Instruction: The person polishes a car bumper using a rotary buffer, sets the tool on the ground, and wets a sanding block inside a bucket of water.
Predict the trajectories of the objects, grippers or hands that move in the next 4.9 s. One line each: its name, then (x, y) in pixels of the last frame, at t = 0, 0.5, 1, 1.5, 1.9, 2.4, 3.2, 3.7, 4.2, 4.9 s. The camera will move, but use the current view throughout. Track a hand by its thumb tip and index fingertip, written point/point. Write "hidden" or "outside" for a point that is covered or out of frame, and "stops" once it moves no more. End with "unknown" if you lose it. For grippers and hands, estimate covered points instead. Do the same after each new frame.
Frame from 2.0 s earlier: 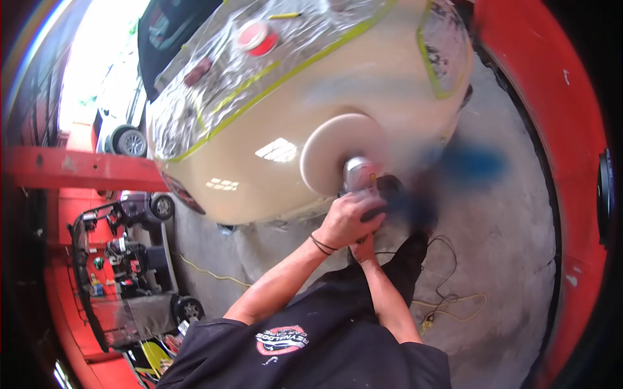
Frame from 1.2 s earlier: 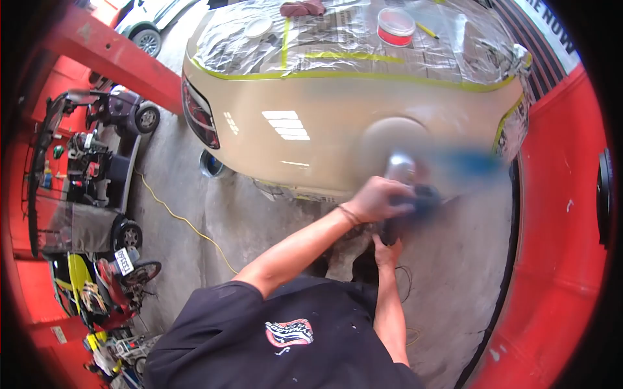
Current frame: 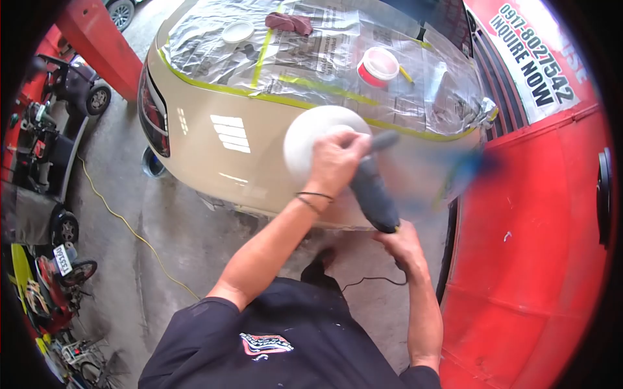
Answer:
rotary buffer with white pad: (350, 162) (405, 188) (270, 163) (371, 180) (414, 205) (345, 188) (381, 218) (363, 231) (288, 228) (399, 250)
left hand: (367, 139)/(366, 143) (439, 195)/(431, 196) (247, 159)/(258, 163) (389, 185)/(387, 188) (443, 216)/(438, 215) (362, 209)/(358, 206) (404, 244)/(402, 241) (370, 270)/(375, 260) (292, 274)/(299, 264) (412, 279)/(412, 271)
right hand: (374, 233)/(383, 231) (376, 247)/(379, 248) (283, 233)/(293, 213) (354, 250)/(360, 241) (381, 256)/(384, 255) (313, 248)/(319, 246) (336, 264)/(341, 259) (310, 260)/(315, 260) (235, 256)/(241, 251) (354, 277)/(353, 278)

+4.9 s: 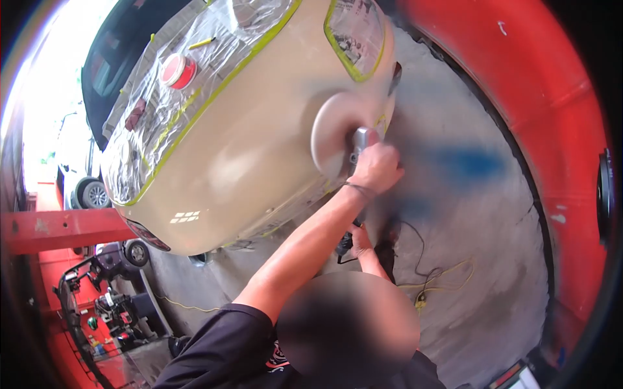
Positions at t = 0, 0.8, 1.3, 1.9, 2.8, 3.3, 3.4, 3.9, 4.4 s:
rotary buffer with white pad: (354, 156) (365, 166) (405, 113) (372, 176) (375, 161) (369, 133) (357, 114) (349, 92) (373, 145)
left hand: (400, 172)/(393, 163) (408, 175)/(399, 167) (440, 122)/(433, 121) (405, 181)/(399, 178) (415, 171)/(408, 172) (412, 137)/(410, 132) (401, 110)/(399, 105) (380, 81)/(377, 72) (413, 149)/(413, 137)
right hand: (339, 223)/(341, 223) (360, 238)/(360, 237) (411, 169)/(410, 175) (368, 231)/(366, 237) (363, 231)/(362, 235) (369, 219)/(372, 219) (367, 203)/(370, 203) (373, 177)/(370, 171) (372, 223)/(371, 218)

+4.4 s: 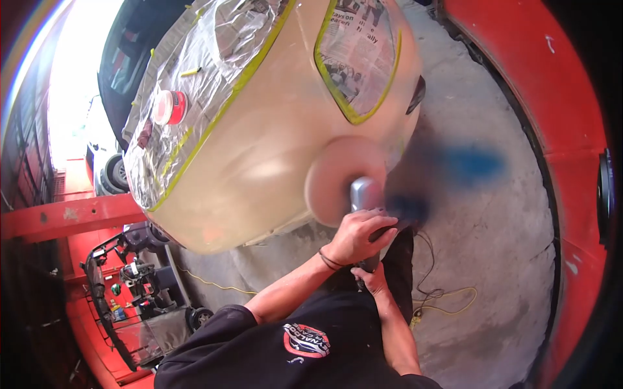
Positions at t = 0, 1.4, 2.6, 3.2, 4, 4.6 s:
rotary buffer with white pad: (361, 201) (292, 98) (337, 4) (249, 147) (221, 164) (284, 64)
left hand: (391, 232)/(394, 221) (300, 91)/(299, 77) outside (243, 156)/(225, 144) (219, 172)/(204, 159) (265, 36)/(259, 31)
right hand: (352, 271)/(355, 263) (346, 191)/(350, 189) (454, 10)/(443, 5) (347, 151)/(347, 137) (308, 177)/(307, 163) (413, 67)/(414, 57)

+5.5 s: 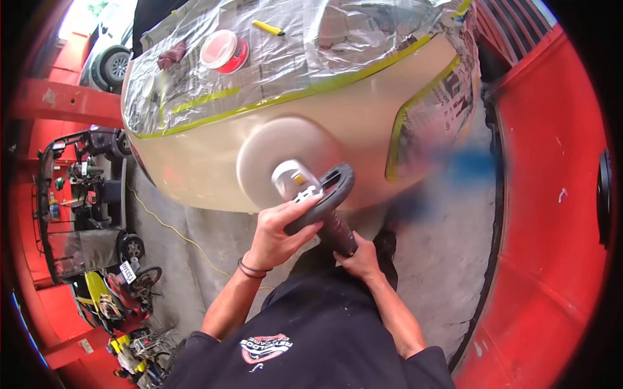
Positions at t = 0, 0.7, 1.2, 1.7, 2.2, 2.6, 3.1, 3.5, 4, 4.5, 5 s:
rotary buffer with white pad: (304, 187) (342, 167) (372, 126) (362, 207) (370, 162) (348, 203) (370, 148) (346, 185) (339, 202) (362, 174) (345, 230)
left hand: (317, 225)/(318, 196) (368, 211)/(381, 182) (406, 169)/(421, 146) (373, 260)/(388, 245) (396, 209)/(413, 192) (369, 255)/(384, 237) (384, 192)/(399, 168) (357, 240)/(374, 218) (358, 253)/(370, 229) (388, 224)/(404, 202) (352, 285)/(368, 267)
right hand: (335, 254)/(342, 239) (348, 245)/(352, 232) (353, 219)/(357, 217) (331, 261)/(340, 245) (333, 237)/(335, 233) (322, 270)/(325, 270) (349, 229)/(351, 227) (337, 254)/(341, 245) (344, 265)/(349, 246) (333, 248)/(336, 241) (301, 274)/(305, 270)

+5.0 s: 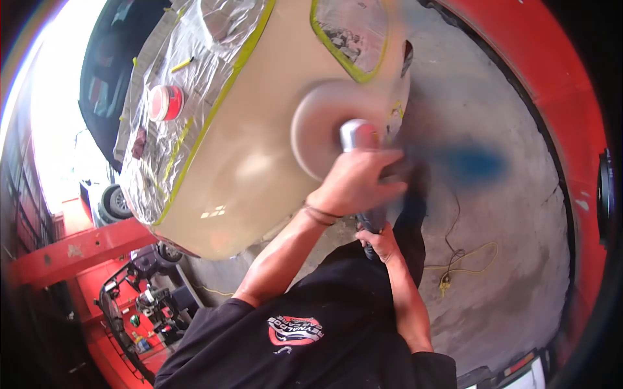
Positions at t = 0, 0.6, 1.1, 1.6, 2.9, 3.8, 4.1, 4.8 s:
rotary buffer with white pad: (356, 149) (404, 134) (416, 112) (380, 179) (316, 121) (282, 48) outside (317, 75)
left hand: (397, 187)/(399, 156) (452, 141)/(446, 123) (456, 120)/(453, 119) (420, 184)/(416, 182) (329, 131)/(306, 116) (280, 19)/(258, 26) outside (314, 60)/(306, 82)
right hand: (358, 234)/(360, 227) (419, 214)/(417, 211) (419, 177)/(412, 179) (375, 241)/(371, 246) (407, 156)/(405, 136) (389, 24)/(381, 15) outside (365, 15)/(343, 6)

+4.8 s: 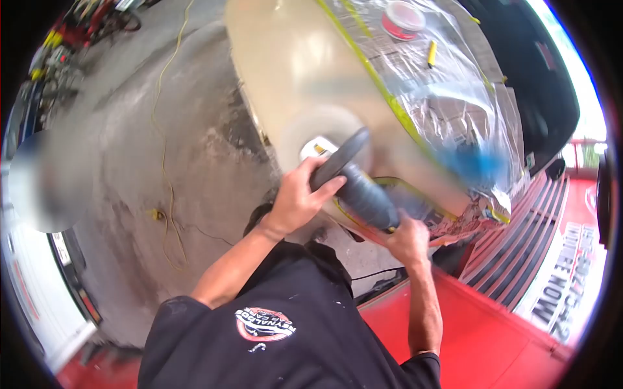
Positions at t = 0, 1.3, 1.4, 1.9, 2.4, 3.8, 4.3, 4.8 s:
rotary buffer with white pad: (339, 170) (322, 171) (344, 163) (402, 167) (304, 181) (346, 47) (356, 151) (358, 140)
left hand: (342, 180)/(331, 164) (319, 194)/(314, 196) (346, 190)/(338, 186) (414, 210)/(404, 192) (296, 200)/(291, 203) (340, 31)/(333, 31) (361, 156)/(359, 140) (375, 153)/(371, 130)
right hand: (377, 230)/(394, 218) (391, 202)/(398, 185) (407, 204)/(415, 185) (437, 228)/(445, 214) (365, 214)/(375, 196) (337, 119)/(351, 121) (328, 227)/(341, 223) (307, 210)/(319, 213)

